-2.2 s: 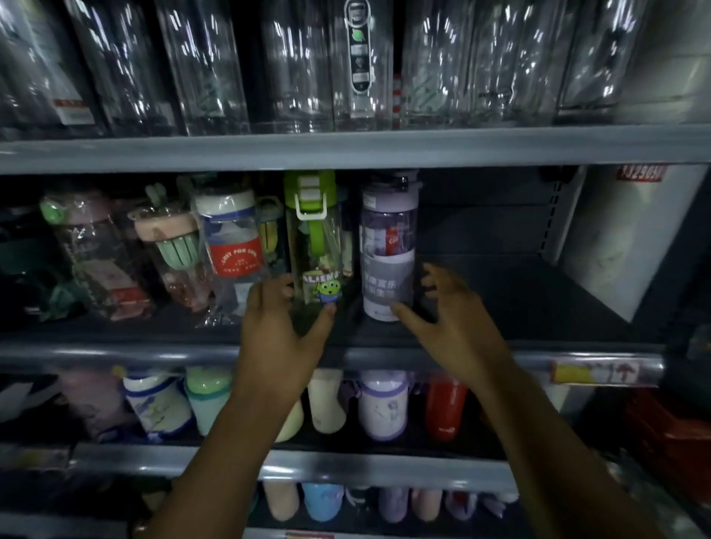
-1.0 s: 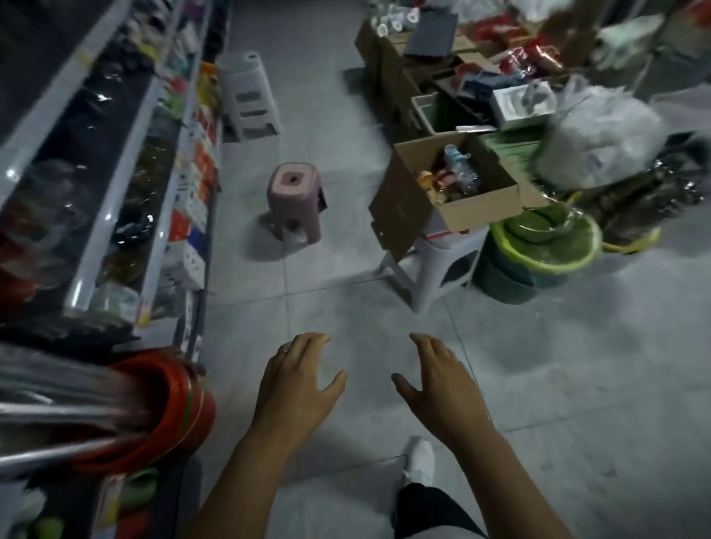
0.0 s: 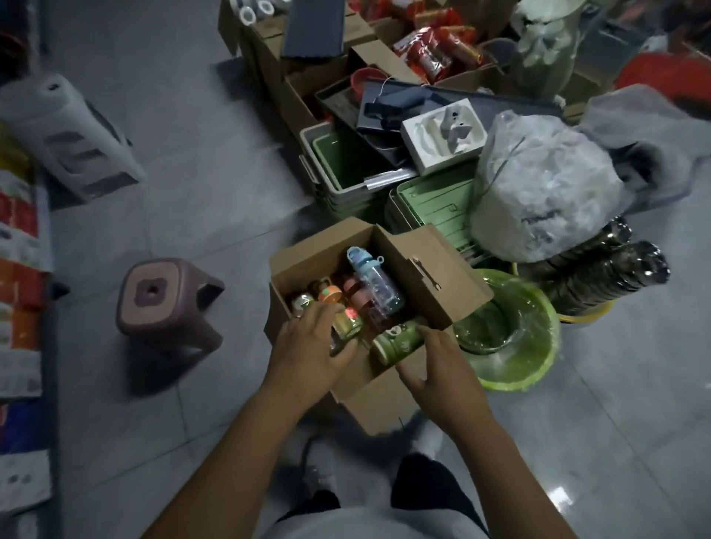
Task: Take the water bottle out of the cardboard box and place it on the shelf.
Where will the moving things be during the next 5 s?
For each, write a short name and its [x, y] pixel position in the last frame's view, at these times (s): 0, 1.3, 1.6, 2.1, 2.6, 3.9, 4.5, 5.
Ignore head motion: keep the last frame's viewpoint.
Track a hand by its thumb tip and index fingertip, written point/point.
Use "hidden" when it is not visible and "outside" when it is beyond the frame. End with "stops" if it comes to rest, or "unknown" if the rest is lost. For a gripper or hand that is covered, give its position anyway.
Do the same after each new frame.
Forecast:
clear bottle with grey-green lid and red label: [304, 307] [313, 321] [315, 315] [320, 301] [294, 303] hidden hidden hidden
clear bottle with light blue lid and ring: [375, 281] [367, 271] [366, 271] [366, 275] [364, 263] hidden hidden hidden
left hand: [353, 343]/[342, 310] [333, 323]/[304, 325] [330, 304]/[306, 325] [339, 294]/[310, 308] [328, 305]/[276, 306] unknown
right hand: [399, 365]/[417, 335] [360, 295]/[378, 278] [359, 293]/[378, 278] [362, 299]/[379, 285] [359, 302]/[368, 275] unknown

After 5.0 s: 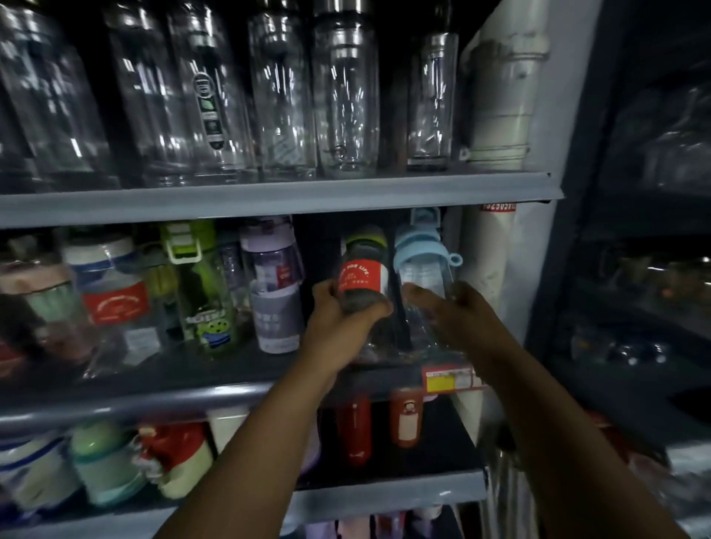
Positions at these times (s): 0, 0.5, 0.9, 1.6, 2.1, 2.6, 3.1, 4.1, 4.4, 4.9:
clear bottle with grey-green lid and red label: [364, 287] [349, 271] [339, 271] [324, 270] [318, 249] stops
clear bottle with light blue lid and ring: [425, 280] [405, 266] [399, 267] [380, 266] [373, 253] stops
left hand: [391, 303]/[347, 281] [371, 300]/[334, 272] [363, 302]/[327, 283] [365, 305]/[310, 284] [436, 371]/[426, 335] outside unknown
right hand: [408, 288]/[409, 304] [386, 291]/[406, 264] [385, 294]/[403, 265] [372, 301]/[394, 281] [471, 371]/[481, 333] outside unknown

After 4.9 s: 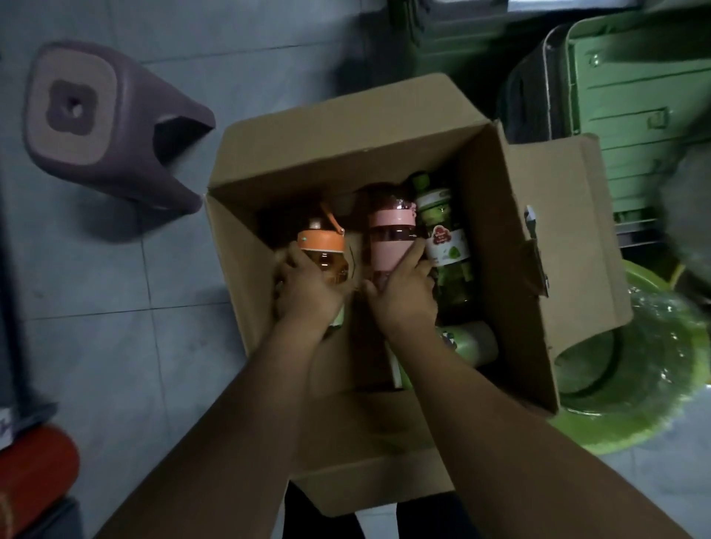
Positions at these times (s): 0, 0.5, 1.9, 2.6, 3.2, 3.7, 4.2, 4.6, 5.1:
orange-lidded bottle: [323, 267] [280, 307] hidden hidden hidden hidden hidden hidden hidden
pink bottle with pink sleeve: [392, 250] [388, 294] hidden hidden hidden hidden hidden hidden hidden
left hand: [355, 284]/[294, 245] [321, 310]/[250, 269] unknown
right hand: [367, 282]/[425, 240] [332, 351]/[414, 267] unknown

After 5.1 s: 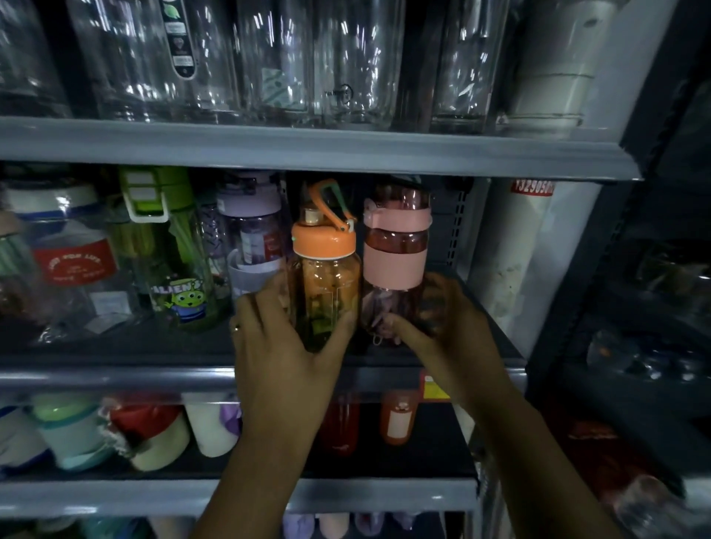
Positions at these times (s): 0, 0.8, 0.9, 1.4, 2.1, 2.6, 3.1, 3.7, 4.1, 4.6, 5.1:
left hand: [347, 314]/[289, 277] outside outside unknown
right hand: [384, 321]/[409, 276] outside unknown

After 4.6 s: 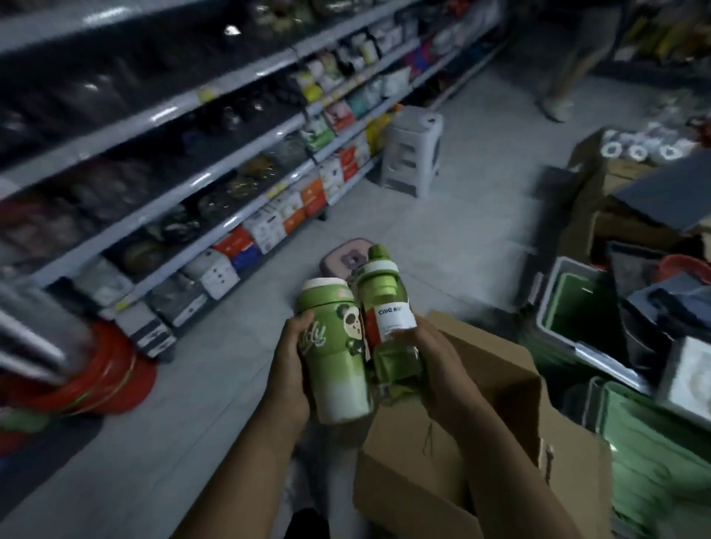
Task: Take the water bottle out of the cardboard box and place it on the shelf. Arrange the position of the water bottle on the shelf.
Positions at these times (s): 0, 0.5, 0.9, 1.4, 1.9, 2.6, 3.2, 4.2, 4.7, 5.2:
green and white panda tumbler: [334, 350] outside outside outside outside outside outside outside outside hidden
translucent green bottle with white label: [389, 322] outside outside outside outside outside outside outside outside hidden
left hand: [321, 317]/[350, 321] outside outside outside outside outside outside outside unknown
right hand: [392, 334]/[385, 320] [7, 372]/[37, 357] outside outside outside outside outside outside outside unknown

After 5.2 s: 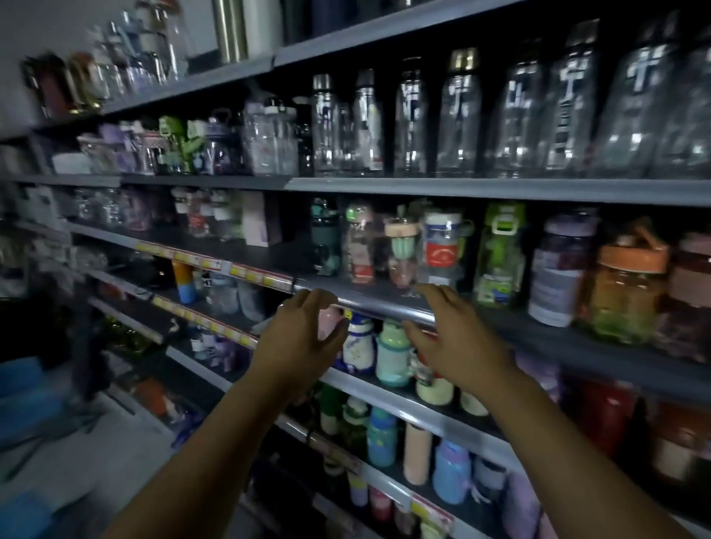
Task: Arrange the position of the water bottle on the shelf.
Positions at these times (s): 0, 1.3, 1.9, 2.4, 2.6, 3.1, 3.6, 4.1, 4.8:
dark teal bottle with sleeve: [324, 237] [328, 233] [311, 233] [288, 231] stops
clear bottle with blue lid and red button: hidden hidden [317, 213] [338, 225] [346, 226] [340, 229] [334, 232] stops
left hand: [348, 322]/[338, 305] [306, 259]/[320, 246] [300, 262]/[305, 239] [282, 253]/[288, 236] stops
right hand: [408, 320]/[416, 286] [315, 251]/[330, 241] [284, 243]/[312, 232] [320, 245]/[345, 238] [327, 244]/[354, 239] [322, 247]/[350, 244] [313, 252]/[339, 246] [319, 250]/[341, 241] [320, 249]/[341, 240]

